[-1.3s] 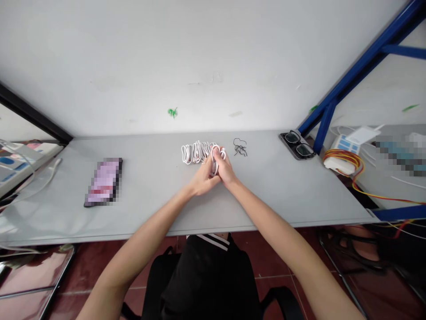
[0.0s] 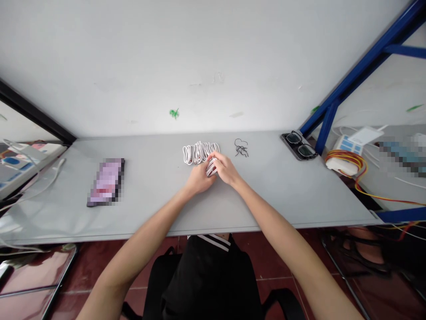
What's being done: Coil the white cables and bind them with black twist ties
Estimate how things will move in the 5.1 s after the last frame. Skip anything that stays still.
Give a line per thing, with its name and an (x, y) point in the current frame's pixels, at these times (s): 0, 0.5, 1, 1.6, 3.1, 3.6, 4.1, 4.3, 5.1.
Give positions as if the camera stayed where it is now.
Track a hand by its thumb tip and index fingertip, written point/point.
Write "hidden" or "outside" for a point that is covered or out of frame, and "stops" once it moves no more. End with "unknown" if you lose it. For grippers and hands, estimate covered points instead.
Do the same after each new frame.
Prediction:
black twist tie: (241, 141) (241, 141) (240, 141) (240, 140) (212, 160) (209, 164) (208, 168) (209, 167) (212, 160)
left hand: (215, 175)/(215, 172) (211, 172)/(212, 172) (210, 171)/(205, 178) (209, 173)/(204, 176) (210, 166)/(208, 174) (204, 162)/(209, 172) (200, 152)/(206, 170) (205, 154)/(206, 172) (203, 154)/(204, 169)
right hand: (214, 161)/(210, 162) (214, 158)/(212, 160) (237, 139)/(234, 142) (244, 141)/(243, 144) (214, 159)/(215, 167) (211, 164)/(211, 169) (209, 170)/(217, 175) (209, 170)/(217, 176) (215, 160)/(217, 169)

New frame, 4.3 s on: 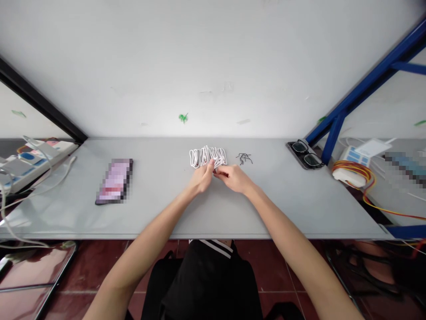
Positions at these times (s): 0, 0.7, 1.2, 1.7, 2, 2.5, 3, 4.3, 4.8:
coiled white cable: (214, 165) (214, 164) (215, 167) (218, 169) (221, 173) (222, 177) (216, 166) stops
right hand: (216, 175)/(223, 180) (222, 165)/(224, 174) (219, 170)/(223, 178) (224, 157)/(220, 160) (221, 164)/(220, 166) (218, 165)/(221, 169) (214, 166)/(217, 171) (212, 171)/(215, 177) (217, 174)/(223, 180)

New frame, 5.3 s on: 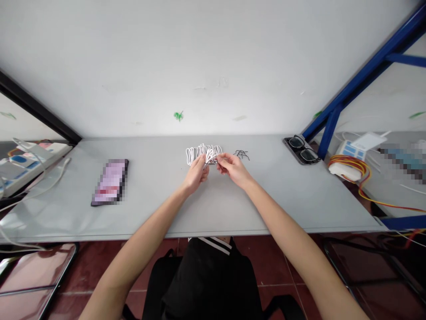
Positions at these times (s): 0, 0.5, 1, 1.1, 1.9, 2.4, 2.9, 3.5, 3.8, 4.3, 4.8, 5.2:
left hand: (208, 153)/(205, 164) (205, 151)/(205, 164) (210, 153)/(206, 164) (210, 153)/(207, 163) (208, 153)/(210, 161) (206, 153)/(204, 162) (207, 153)/(204, 163) (210, 155)/(206, 166) (209, 153)/(206, 165) (208, 153)/(204, 168) (206, 162)/(206, 167) (210, 165)/(209, 167)
right hand: (217, 158)/(218, 161) (210, 164)/(213, 170) (212, 169)/(213, 173) (213, 170)/(215, 174) (213, 169)/(216, 173) (214, 157)/(209, 165) (209, 166)/(210, 163) (210, 163)/(210, 167) (210, 162)/(215, 169) (211, 166)/(211, 167) (215, 165)/(220, 172) (215, 165)/(221, 173)

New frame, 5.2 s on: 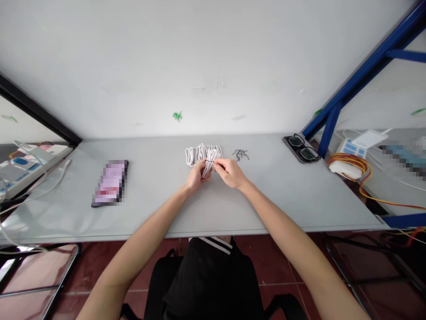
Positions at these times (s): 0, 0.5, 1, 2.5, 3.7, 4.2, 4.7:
left hand: (209, 165)/(208, 167) (213, 164)/(206, 169) (216, 160)/(212, 170) (213, 157)/(208, 171) (207, 157)/(206, 169) stops

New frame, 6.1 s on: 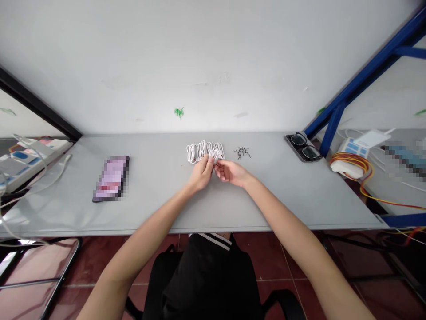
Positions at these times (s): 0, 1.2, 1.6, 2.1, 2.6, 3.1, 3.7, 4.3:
coiled white cable: (212, 160) (235, 168) (235, 167) (235, 166) hidden hidden hidden hidden
left hand: (214, 156)/(212, 167) (205, 154)/(213, 162) (206, 156)/(212, 163) (208, 159)/(212, 164) (210, 159)/(213, 165) (210, 160)/(213, 165) (211, 161)/(213, 166) (212, 165)/(215, 164)
right hand: (215, 160)/(216, 170) (231, 158)/(233, 149) (230, 167)/(229, 155) (227, 160)/(228, 152) (220, 160)/(225, 159) (221, 159)/(222, 157) (221, 159)/(224, 159) (222, 155)/(224, 158)

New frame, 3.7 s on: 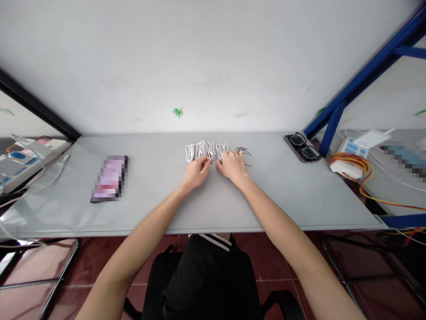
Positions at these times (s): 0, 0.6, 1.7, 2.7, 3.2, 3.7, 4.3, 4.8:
coiled white cable: (222, 151) (219, 151) (209, 161) (208, 160) (206, 160) (209, 164) (209, 163) (210, 160)
left hand: (210, 161)/(212, 166) (211, 166)/(214, 164) (208, 152)/(210, 159) (206, 154)/(206, 158) (198, 146)/(203, 164) (206, 151)/(209, 161) (207, 151)/(206, 163) (206, 150)/(204, 158)
right hand: (220, 159)/(224, 159) (222, 155)/(223, 158) (215, 152)/(213, 163) (212, 157)/(213, 157) (209, 161)/(208, 158) (212, 154)/(209, 156) (214, 153)/(215, 158) (219, 150)/(216, 154)

